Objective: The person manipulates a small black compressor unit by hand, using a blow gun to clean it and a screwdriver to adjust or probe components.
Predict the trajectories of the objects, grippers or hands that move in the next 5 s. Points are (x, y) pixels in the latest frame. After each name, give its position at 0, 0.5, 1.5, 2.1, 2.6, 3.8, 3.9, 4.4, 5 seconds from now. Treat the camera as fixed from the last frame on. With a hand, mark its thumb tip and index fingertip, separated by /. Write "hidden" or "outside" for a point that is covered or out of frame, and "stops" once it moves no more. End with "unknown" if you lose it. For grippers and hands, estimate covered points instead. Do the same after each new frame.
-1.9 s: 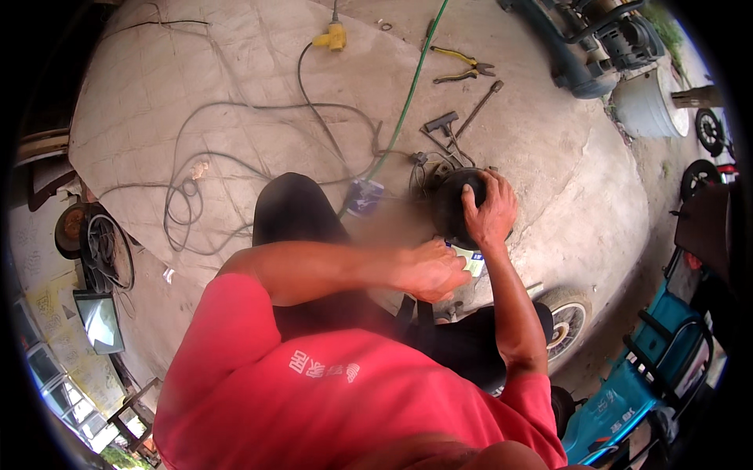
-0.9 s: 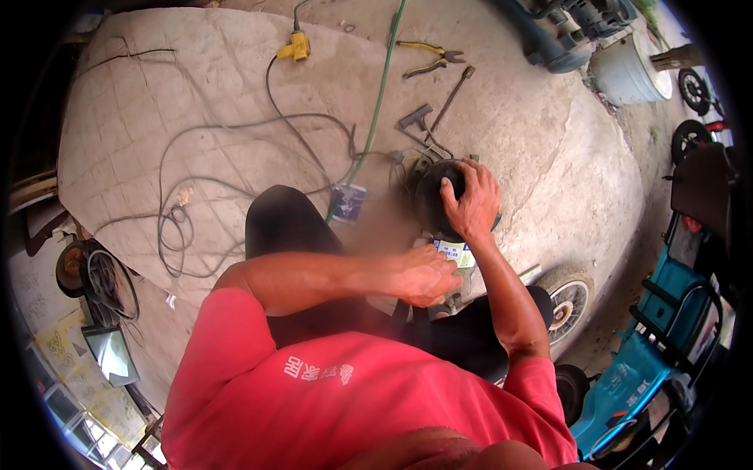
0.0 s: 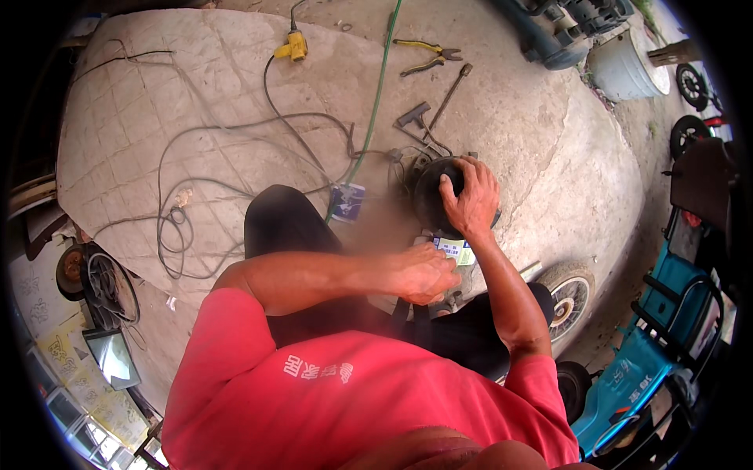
left hand: (436, 296)/(441, 281) (436, 296)/(441, 282) (435, 297)/(441, 283) (436, 298)/(443, 283) (435, 298)/(442, 283) (432, 292)/(438, 277) (432, 293)/(438, 278) (433, 284)/(441, 268) (445, 250)/(454, 234)

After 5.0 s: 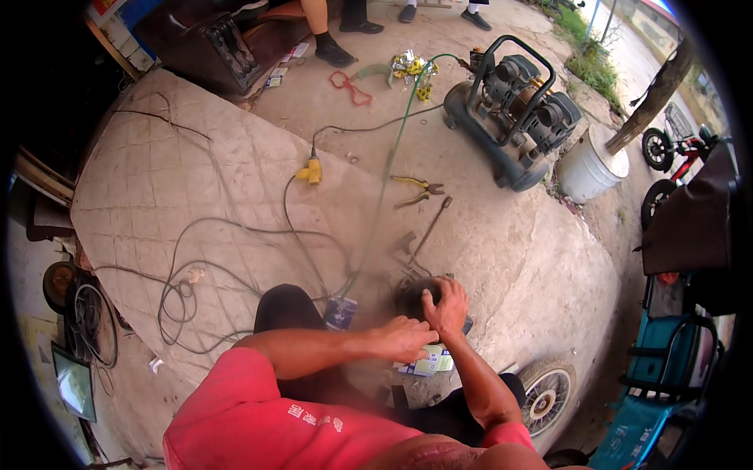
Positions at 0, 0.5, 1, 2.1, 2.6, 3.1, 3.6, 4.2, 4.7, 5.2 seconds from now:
small black compressor unit: (422, 305) (433, 311) (444, 315) (435, 310) (441, 310) stops
left hand: (423, 352)/(432, 339) (422, 321)/(427, 292) (438, 326)/(451, 294) (436, 313)/(440, 285) (441, 314)/(444, 286) (441, 312)/(444, 285) (440, 313)/(445, 287) (440, 313)/(442, 288) stops
right hand: (428, 292)/(436, 280) (457, 275)/(455, 269) (498, 271)/(488, 265) (475, 268)/(467, 266) (476, 267)/(468, 265) (466, 271)/(457, 271) (488, 264)/(468, 260) (488, 272)/(464, 266) (496, 276)/(470, 263) (481, 273)/(459, 267)

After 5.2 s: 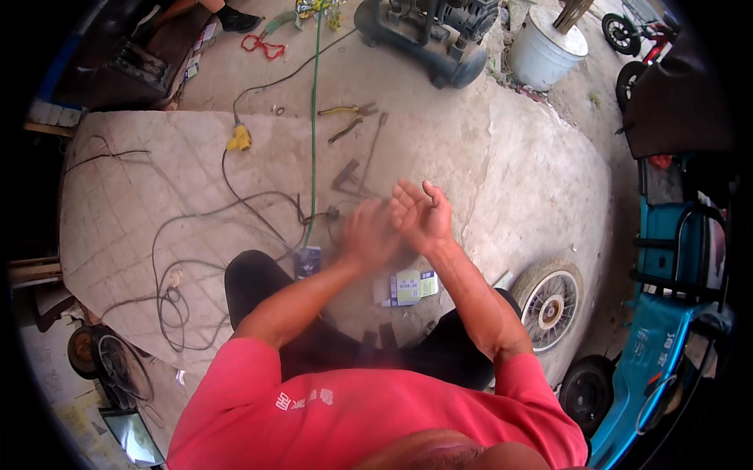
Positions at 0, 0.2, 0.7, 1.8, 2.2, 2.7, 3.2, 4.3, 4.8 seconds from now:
small black compressor unit: (398, 239) (397, 239) (392, 240) (387, 237) (389, 242) (385, 236) stops
left hand: (396, 234)/(388, 208) (394, 235)/(387, 210) (395, 234)/(387, 209) (398, 237)/(388, 209) (404, 238)/(392, 209) (393, 235)/(387, 205) (340, 165)/(354, 175) (295, 144)/(300, 138) (286, 142)/(289, 139)
right hand: (427, 182)/(401, 181) (424, 184)/(397, 185) (419, 184)/(390, 188) (406, 185)/(392, 188) (391, 205)/(394, 197) stops

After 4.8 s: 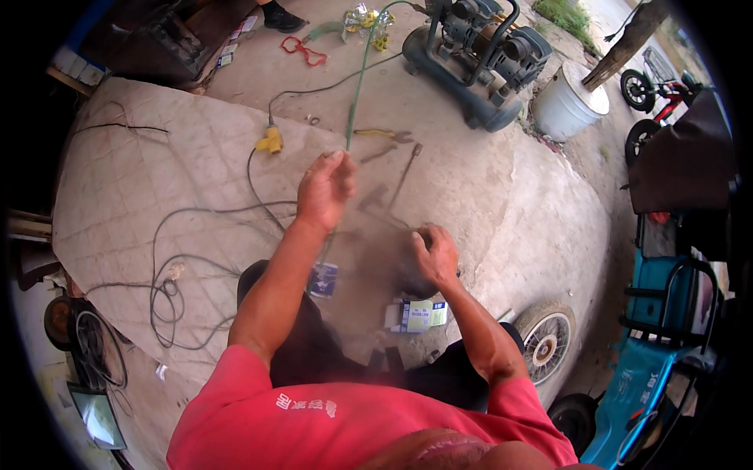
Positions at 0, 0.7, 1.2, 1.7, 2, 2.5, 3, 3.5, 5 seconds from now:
left hand: (337, 157)/(340, 154) (335, 153)/(345, 157) (320, 152)/(332, 162) (429, 305)/(426, 291) (410, 342)/(409, 330) (411, 336)/(412, 322) (414, 335)/(415, 320) stops

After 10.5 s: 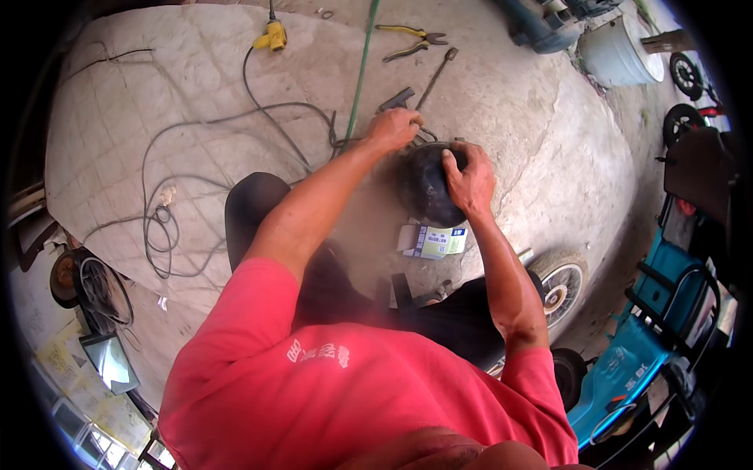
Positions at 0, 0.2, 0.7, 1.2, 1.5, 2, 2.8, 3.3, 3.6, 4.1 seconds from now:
left hand: (415, 126)/(417, 123) (416, 127)/(418, 124) (414, 127)/(417, 123) (415, 126)/(417, 123) (415, 126)/(417, 124) (413, 126)/(415, 122) (406, 139)/(414, 127) (374, 151)/(374, 143) (393, 143)/(399, 130) (397, 125)/(401, 125)

